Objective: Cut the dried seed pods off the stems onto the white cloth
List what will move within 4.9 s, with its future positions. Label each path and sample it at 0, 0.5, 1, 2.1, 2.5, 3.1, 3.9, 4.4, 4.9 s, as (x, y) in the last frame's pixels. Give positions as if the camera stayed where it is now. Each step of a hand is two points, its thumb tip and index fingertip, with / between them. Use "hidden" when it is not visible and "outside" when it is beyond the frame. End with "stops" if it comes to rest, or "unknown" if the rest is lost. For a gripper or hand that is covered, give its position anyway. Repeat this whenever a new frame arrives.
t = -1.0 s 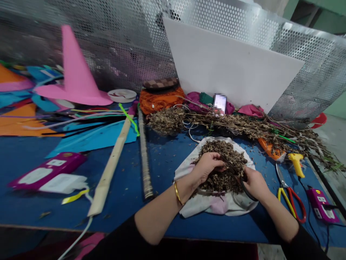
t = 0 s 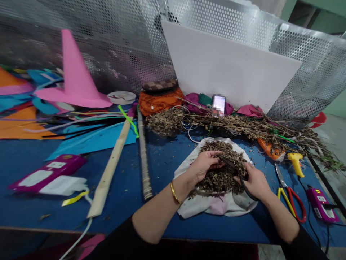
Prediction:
left hand: (222, 162)/(224, 153) (224, 164)/(221, 159) (226, 163)/(221, 157) (226, 162)/(223, 162) (224, 157)/(224, 155) (207, 164)/(208, 165) (222, 162)/(223, 158) (225, 160)/(220, 154) (222, 161)/(222, 153)
right hand: (237, 176)/(239, 165) (235, 178)/(238, 168) (238, 177)/(239, 175) (236, 177)/(238, 169) (236, 176)/(239, 170) (236, 177)/(239, 169) (235, 178)/(237, 167) (236, 177)/(240, 176) (234, 179)/(238, 171)

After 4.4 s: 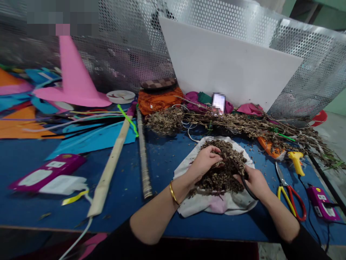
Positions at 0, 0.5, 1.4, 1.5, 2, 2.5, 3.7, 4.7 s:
left hand: (224, 159)/(220, 153) (222, 160)/(222, 152) (216, 165)/(214, 163) (215, 168)/(214, 166) (219, 160)/(221, 162) (222, 160)/(221, 165) (222, 159)/(221, 162) (220, 159)/(222, 159)
right hand: (236, 176)/(240, 175) (233, 178)/(238, 170) (235, 176)/(240, 166) (235, 176)/(240, 166) (235, 179)/(238, 165) (236, 177)/(239, 174) (235, 178)/(239, 172) (234, 179)/(240, 175)

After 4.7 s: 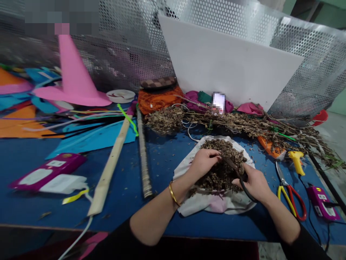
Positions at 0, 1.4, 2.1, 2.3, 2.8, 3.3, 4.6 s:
left hand: (220, 158)/(222, 159) (217, 157)/(218, 157) (219, 164)/(223, 164) (219, 164)/(222, 164) (221, 167)/(225, 166) (220, 163)/(223, 162) (227, 164)/(227, 162)
right hand: (234, 179)/(240, 175) (235, 178)/(241, 162) (239, 178)/(238, 173) (242, 180)/(238, 176) (238, 178)/(237, 169) stops

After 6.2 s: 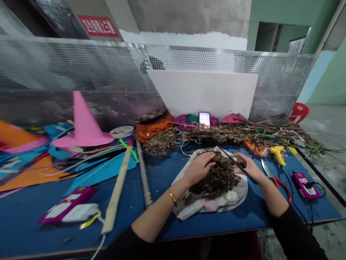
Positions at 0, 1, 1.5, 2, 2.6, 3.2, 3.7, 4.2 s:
black-handled scissors: (240, 163) (240, 162) (239, 162) (240, 162) (237, 162) (234, 163) (231, 166) (229, 166)
left hand: (215, 163)/(216, 155) (220, 186)/(222, 163) (226, 197)/(228, 169) (238, 202)/(238, 174) (228, 182)/(229, 162) (222, 177)/(220, 159) (208, 166)/(208, 169) (204, 165)/(205, 166)
right hand: (232, 172)/(232, 158) (234, 162)/(233, 159) (232, 163)/(233, 161) (234, 160)/(233, 159) (233, 162)/(232, 161) (230, 169)/(232, 162) (233, 175)/(231, 161) (232, 176)/(235, 164)

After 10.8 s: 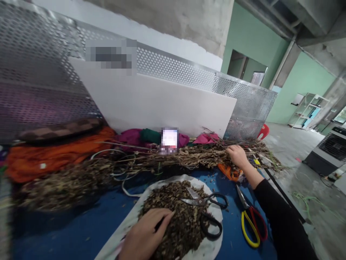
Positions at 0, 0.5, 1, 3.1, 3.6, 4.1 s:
thin dried stem: (216, 149) (208, 160) (212, 163) (147, 185) (126, 207) (166, 194)
left hand: (173, 214)/(173, 217) (189, 200)/(195, 187) (203, 168)/(204, 172) (10, 241)/(40, 231) unknown
right hand: (229, 153)/(226, 152) (217, 164)/(216, 164) (224, 165)/(223, 159) (214, 169)/(211, 168) (201, 183)/(202, 180) (211, 174)/(211, 176)

